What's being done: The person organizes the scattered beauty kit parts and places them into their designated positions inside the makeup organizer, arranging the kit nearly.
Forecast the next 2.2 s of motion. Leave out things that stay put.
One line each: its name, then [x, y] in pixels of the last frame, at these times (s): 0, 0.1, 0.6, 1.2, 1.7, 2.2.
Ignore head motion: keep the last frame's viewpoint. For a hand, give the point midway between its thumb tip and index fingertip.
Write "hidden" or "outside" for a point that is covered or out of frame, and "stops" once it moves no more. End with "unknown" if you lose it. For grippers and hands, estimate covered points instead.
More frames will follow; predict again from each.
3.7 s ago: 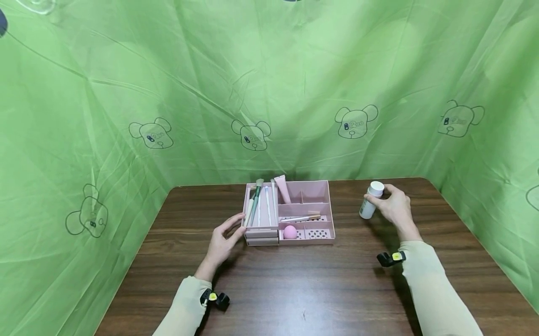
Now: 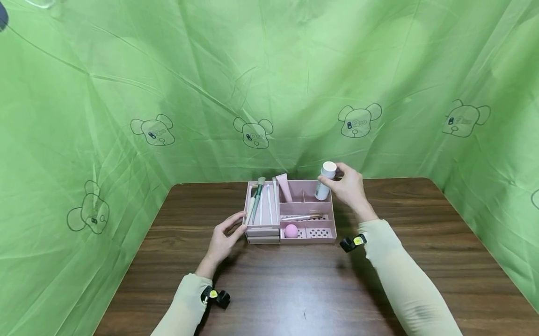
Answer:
white cosmetic bottle: [325, 181] [324, 182] [321, 185] [318, 190] stops
right hand: [325, 172] [323, 174] [318, 179] [316, 182] stops

